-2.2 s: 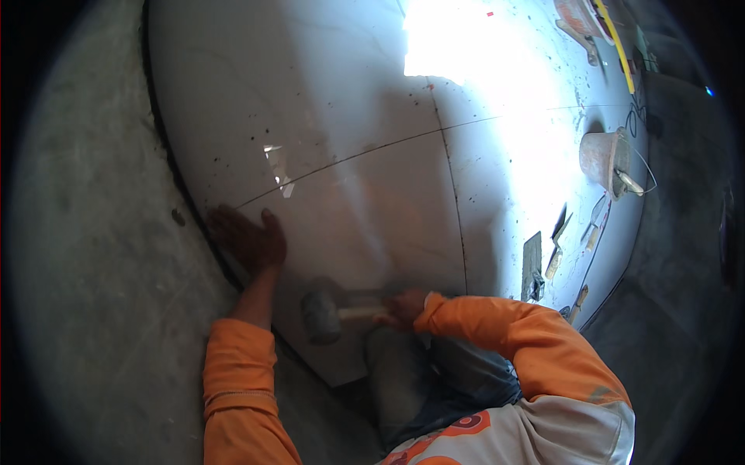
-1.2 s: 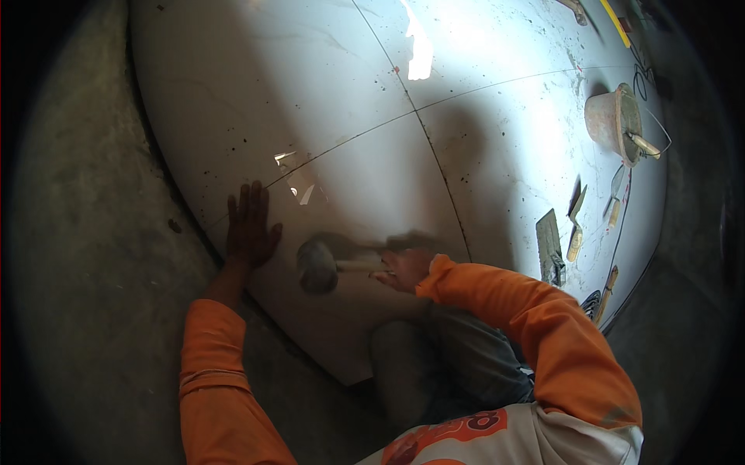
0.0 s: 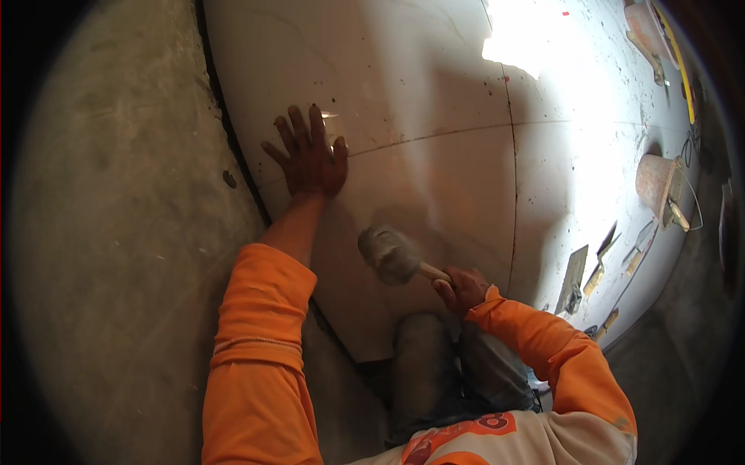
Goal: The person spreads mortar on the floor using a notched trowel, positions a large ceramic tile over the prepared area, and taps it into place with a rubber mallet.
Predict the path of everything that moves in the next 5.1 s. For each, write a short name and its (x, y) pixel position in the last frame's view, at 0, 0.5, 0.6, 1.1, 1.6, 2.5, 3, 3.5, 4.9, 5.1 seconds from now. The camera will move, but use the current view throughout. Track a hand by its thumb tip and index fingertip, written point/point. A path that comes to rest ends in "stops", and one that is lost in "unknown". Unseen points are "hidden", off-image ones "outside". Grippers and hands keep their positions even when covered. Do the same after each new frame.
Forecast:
rubber mallet with wooden handle: (413, 265) (430, 280) (425, 265) (420, 267) (409, 279) (410, 242) (420, 285) (418, 288) (404, 293) (397, 278)
left hand: (341, 143)/(314, 111) (371, 122)/(338, 97) (374, 123)/(342, 97) unknown
right hand: (433, 283)/(444, 281) (445, 290)/(453, 287) (445, 285)/(455, 284) (450, 287)/(458, 284) (437, 286)/(448, 284) (428, 264)/(433, 259) (440, 295)/(443, 284) (447, 300)/(444, 295) (429, 296)/(427, 283) (420, 297)/(424, 287)

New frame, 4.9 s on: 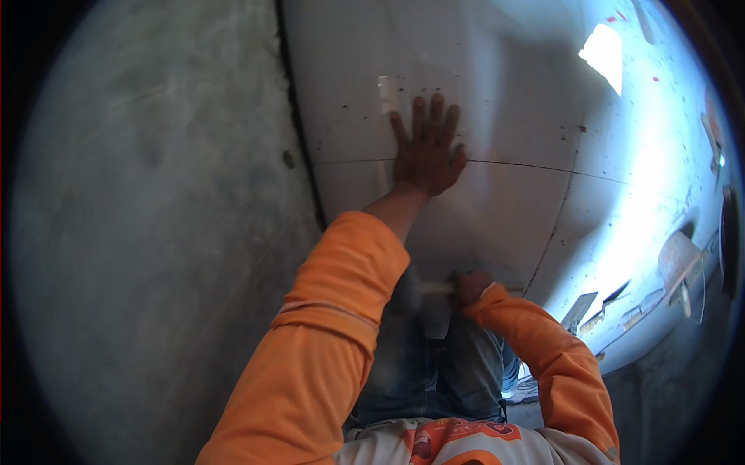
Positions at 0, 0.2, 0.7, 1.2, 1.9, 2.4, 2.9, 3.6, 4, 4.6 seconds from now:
rubber mallet with wooden handle: (424, 288) (424, 273) (420, 279) (409, 274) (594, 241) (611, 232) stops
right hand: (446, 298)/(447, 285) (438, 297)/(443, 288) (440, 296)/(445, 284) (437, 295)/(443, 286) (578, 248)/(583, 255) (557, 166)/(574, 149) (521, 252)/(534, 238) (498, 316)/(504, 302) (527, 336)/(533, 331) (528, 286)/(542, 263)

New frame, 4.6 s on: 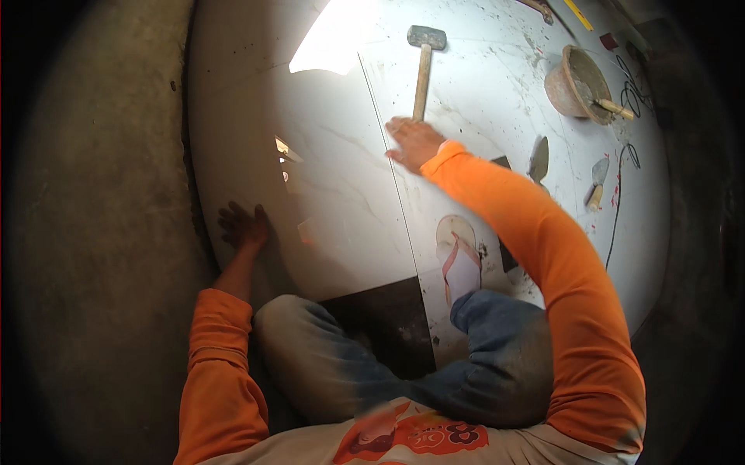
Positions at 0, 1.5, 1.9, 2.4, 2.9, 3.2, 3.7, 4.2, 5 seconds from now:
left hand: (257, 206)/(228, 202) (227, 224)/(209, 241) (227, 222)/(214, 234) (227, 229)/(212, 235) (285, 216)/(258, 215) (408, 217)/(379, 200) (356, 128)/(333, 109) (222, 176)/(196, 182) (200, 145)/(191, 158)
right hand: (392, 158)/(393, 130) (270, 130)/(260, 126) (212, 182)/(203, 180) (212, 182)/(195, 180) (313, 145)/(310, 112) (376, 105)/(386, 77) (404, 143)/(400, 121) (352, 98)/(359, 69) (369, 59)/(376, 50)

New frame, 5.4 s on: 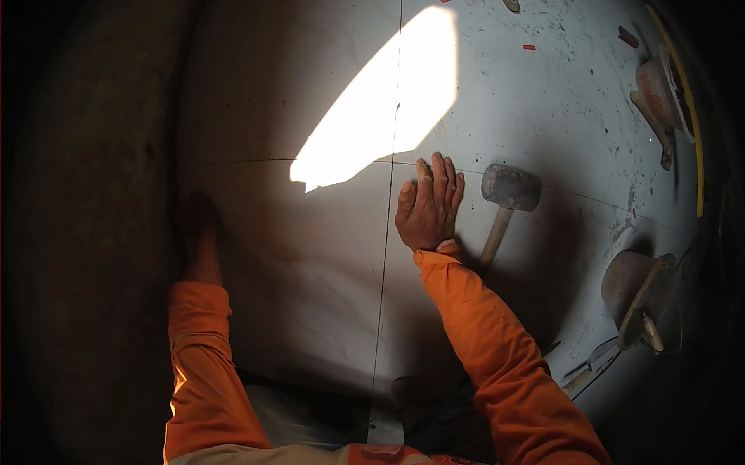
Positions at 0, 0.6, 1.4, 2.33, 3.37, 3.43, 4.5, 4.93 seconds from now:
left hand: (190, 195)/(184, 202) (198, 205)/(190, 207) (226, 341)/(224, 342) (237, 357)/(225, 348) (297, 376)/(288, 369) (297, 378)/(285, 369) (217, 185)/(190, 182) (190, 161)/(177, 175)
right hand: (408, 185)/(422, 164) (402, 186)/(422, 161) (395, 260)/(407, 237) (397, 265)/(409, 243) (408, 284)/(420, 265) (413, 286)/(423, 271) (414, 246)/(427, 220) (407, 229)/(432, 203)

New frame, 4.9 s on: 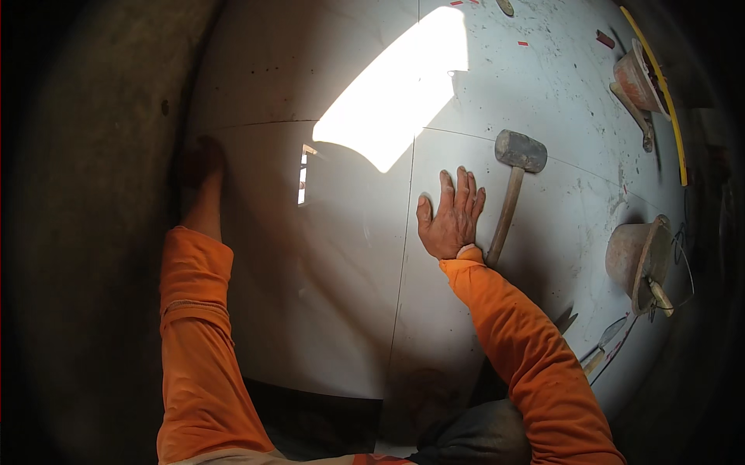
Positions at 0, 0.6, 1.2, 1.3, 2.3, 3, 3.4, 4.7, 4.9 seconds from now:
large pointed trowel: (566, 321) (566, 321) (566, 321) (566, 321) (566, 321) hidden hidden (490, 311) (297, 387)
putty knife scraper: (504, 6) (504, 6) (504, 6) (504, 6) (504, 6) (504, 6) (523, 12) (289, 418) (273, 415)
left hand: (200, 132)/(182, 150) (199, 144)/(186, 157) (406, 285)/(392, 250) (415, 303)/(406, 268) (381, 362)/(391, 345) (485, 185)/(457, 149) (482, 184)/(453, 150) (304, 423)/(307, 423) (294, 419)/(295, 419)
right hand: (425, 199)/(448, 173) (419, 207)/(445, 178) (433, 314)/(438, 302) (458, 337)/(463, 332) (555, 289)/(560, 284) (493, 11)/(509, 1) (515, 35)/(512, 32) (481, 373)/(491, 362) (334, 410)/(330, 393)

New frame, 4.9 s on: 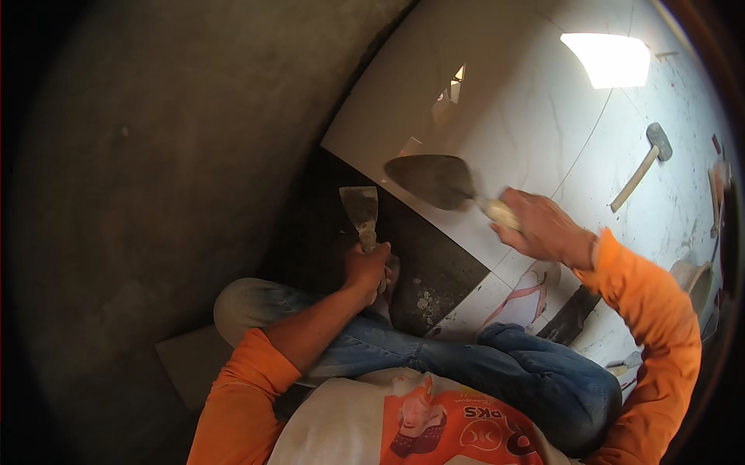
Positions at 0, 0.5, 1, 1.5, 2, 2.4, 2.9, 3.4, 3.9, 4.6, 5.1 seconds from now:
large pointed trowel: (454, 189) (350, 219) (331, 241) (336, 218) (340, 225) (321, 252) (329, 218) (623, 125) (646, 284) (680, 266) hidden
putty knife scraper: (365, 227) (339, 251) (331, 265) (323, 257) (327, 249) (311, 240) (324, 245) (436, 238) (497, 237) (647, 118) (628, 95)
left hand: (388, 245)/(383, 249) (358, 263)/(354, 266) (350, 268)/(348, 271) (341, 267)/(340, 271) (340, 260)/(342, 265) (337, 256)/(335, 259) (345, 259)/(344, 263) (436, 265)/(422, 255) (492, 255)/(473, 263) (471, 145)/(468, 108) (463, 105)/(452, 70)
right hand: (498, 224)/(502, 204) (379, 232)/(383, 215) (368, 243)/(371, 227) (374, 242)/(370, 228) (372, 245)/(364, 229) (375, 261)/(366, 246) (368, 253)/(363, 236) (623, 170)/(630, 172) (635, 289)/(637, 296) (627, 120)/(622, 120) (611, 108)/(610, 110)

